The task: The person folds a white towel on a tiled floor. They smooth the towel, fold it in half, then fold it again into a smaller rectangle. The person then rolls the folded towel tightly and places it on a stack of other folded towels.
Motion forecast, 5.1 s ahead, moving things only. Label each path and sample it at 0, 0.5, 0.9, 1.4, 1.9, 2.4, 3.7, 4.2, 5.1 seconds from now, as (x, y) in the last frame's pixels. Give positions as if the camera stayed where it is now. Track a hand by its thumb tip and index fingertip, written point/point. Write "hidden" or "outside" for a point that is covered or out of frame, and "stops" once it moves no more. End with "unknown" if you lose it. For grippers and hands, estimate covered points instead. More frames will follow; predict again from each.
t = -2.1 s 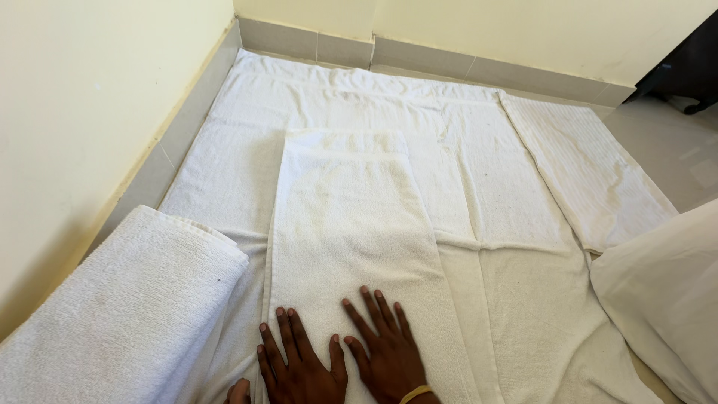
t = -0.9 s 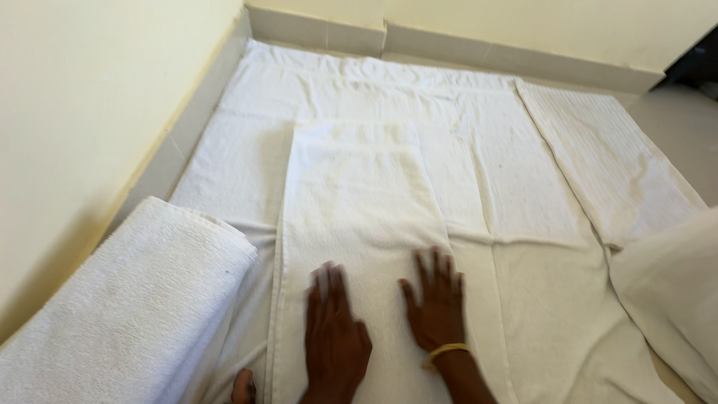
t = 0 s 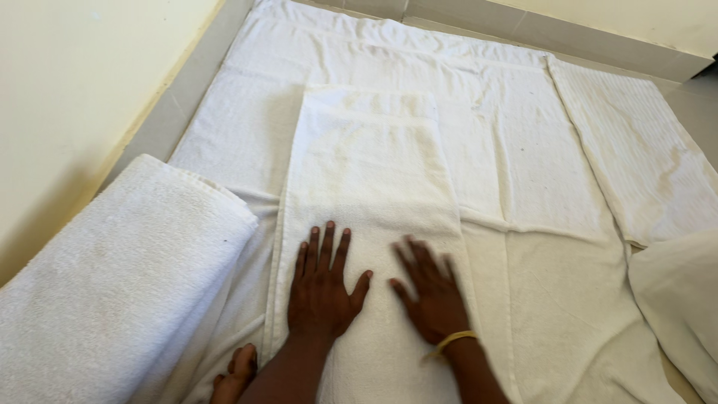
left hand: (369, 270)/(343, 225) (369, 268)/(342, 225) (368, 266)/(342, 224) (368, 266)/(343, 224) (369, 266)/(341, 223) (368, 264)/(342, 222) (418, 227)/(408, 191) (452, 197)/(429, 158) (450, 188)/(440, 159)
right hand: (389, 281)/(396, 242) (457, 244)/(457, 242) (441, 245)/(446, 242) (454, 239)/(456, 241) (472, 237)/(470, 229) (431, 241)/(450, 215) (396, 250)/(416, 214) (395, 247)/(421, 218) (393, 240)/(420, 211)

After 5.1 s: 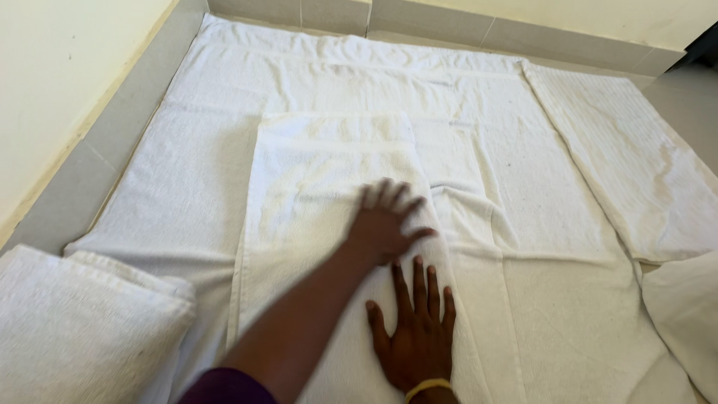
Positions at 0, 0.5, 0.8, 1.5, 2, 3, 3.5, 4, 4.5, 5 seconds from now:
white hand towel: (342, 275) (342, 275) (342, 275) (347, 317) (386, 334) outside (493, 305) outside outside outside
left hand: (434, 232)/(419, 196) (359, 254)/(339, 206) (404, 347)/(414, 280) (418, 386)/(439, 344) (369, 230)/(374, 225) (202, 199)/(184, 175) (169, 209)/(176, 188) outside (309, 331)/(288, 279) (308, 349)/(286, 295)
right hand: (374, 305)/(402, 264) (434, 317)/(474, 296) outside/(493, 392) outside/(458, 358) outside outside outside outside outside/(450, 395) outside

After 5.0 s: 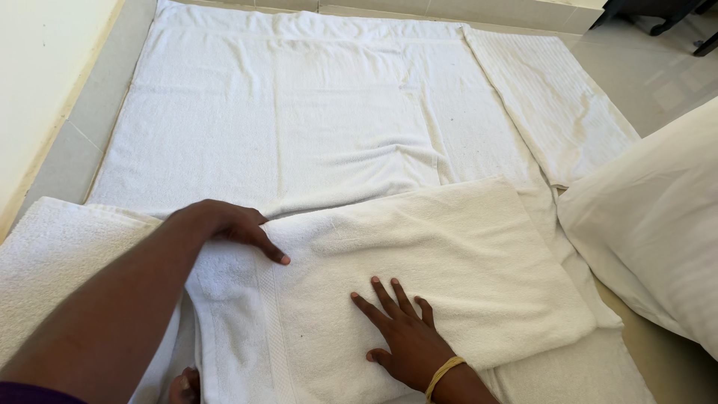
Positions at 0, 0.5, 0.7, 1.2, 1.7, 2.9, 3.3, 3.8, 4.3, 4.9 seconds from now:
left hand: (282, 264)/(262, 237) (263, 201)/(261, 179) (330, 279)/(314, 250) (332, 284)/(300, 237) (337, 283)/(301, 232) (335, 282)/(301, 232) (335, 281)/(300, 231) (335, 281)/(303, 232) (335, 284)/(304, 236) (338, 279)/(308, 230)
right hand: (365, 359)/(352, 298) (359, 352)/(355, 284) (358, 300)/(364, 256) (402, 244)/(431, 214) (417, 218)/(428, 195) (364, 294)/(368, 250) (454, 253)/(474, 223) (374, 284)/(379, 240) (454, 258)/(470, 228) (404, 275)/(405, 236)

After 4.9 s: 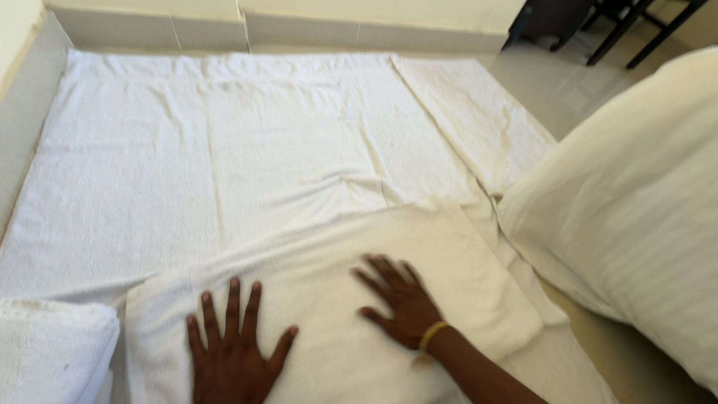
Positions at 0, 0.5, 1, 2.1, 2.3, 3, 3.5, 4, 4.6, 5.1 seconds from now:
white hand towel: (337, 312) (337, 312) (337, 327) (309, 362) (296, 379) (312, 355) (303, 361) (273, 372) (268, 379) (263, 364)
left hand: (292, 334)/(253, 286) (290, 341)/(253, 293) (288, 344)/(250, 296) (296, 338)/(250, 291) (311, 328)/(272, 291) (298, 282)/(254, 262) (281, 287)/(253, 281) (212, 296)/(199, 237) (153, 339)/(158, 281) (155, 337)/(162, 283)
right hand: (362, 314)/(359, 272) (479, 295)/(509, 275) (487, 293)/(504, 287) (428, 286)/(436, 256) (397, 315)/(393, 268) (344, 380)/(332, 320) outside/(354, 333) outside outside outside/(272, 399)

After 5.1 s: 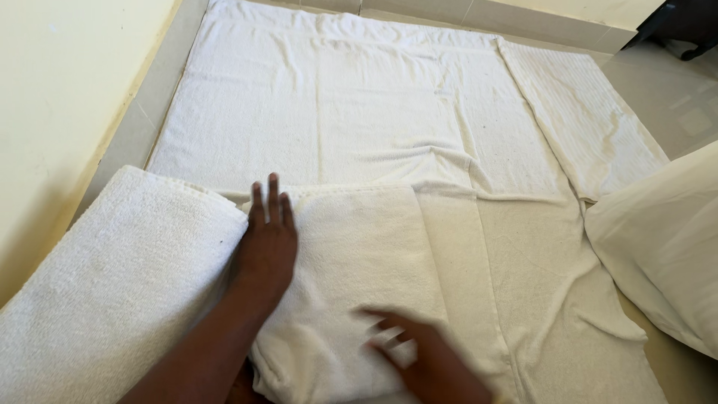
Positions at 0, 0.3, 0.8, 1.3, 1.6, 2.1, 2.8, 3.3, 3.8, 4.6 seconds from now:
white hand towel: (348, 286) (348, 288) (343, 290) (337, 298) (343, 306) (400, 266) (506, 261) (507, 216) (502, 220) (481, 288)
left hand: (271, 237)/(283, 194) (397, 322)/(376, 249) (395, 346)/(384, 238) (333, 238)/(356, 232) (321, 227)/(344, 224) (324, 198)/(320, 169) (377, 223)/(373, 167) (354, 154)/(338, 159) (381, 215)/(379, 129) (390, 279)/(380, 161)
right hand: (364, 346)/(358, 312) (414, 299)/(444, 276) (399, 340)/(417, 266) (396, 359)/(413, 278) (426, 362)/(440, 301) (511, 271)/(552, 230) (701, 241)/(705, 251) (642, 236)/(642, 228) (601, 255)/(631, 204) (569, 275)/(598, 206)

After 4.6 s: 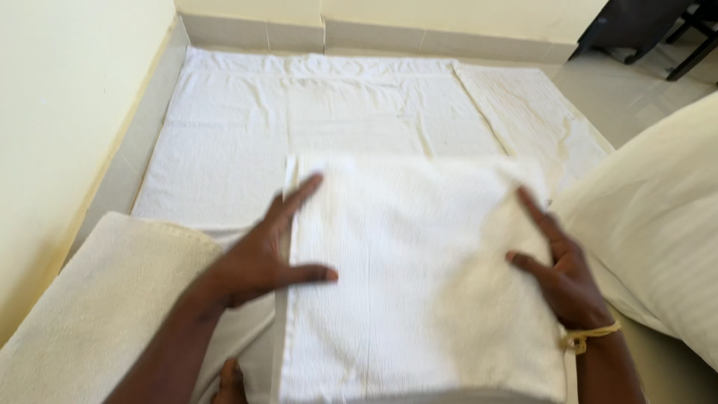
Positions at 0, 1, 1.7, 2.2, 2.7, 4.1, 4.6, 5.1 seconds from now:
white hand towel: (421, 278) (370, 263) stops
left hand: (337, 280)/(322, 178) (377, 296)/(360, 255) (371, 322)/(336, 257) (393, 349)/(345, 264) (403, 357)/(366, 268) (396, 364)/(365, 263) (404, 353)/(367, 261) (346, 264)/(282, 243)
right hand: (505, 260)/(522, 196) (373, 288)/(369, 255) (386, 296)/(397, 261) (395, 292)/(406, 259) (373, 302)/(374, 268) (377, 282)/(374, 254) (413, 266)/(427, 238) (433, 258)/(468, 247)

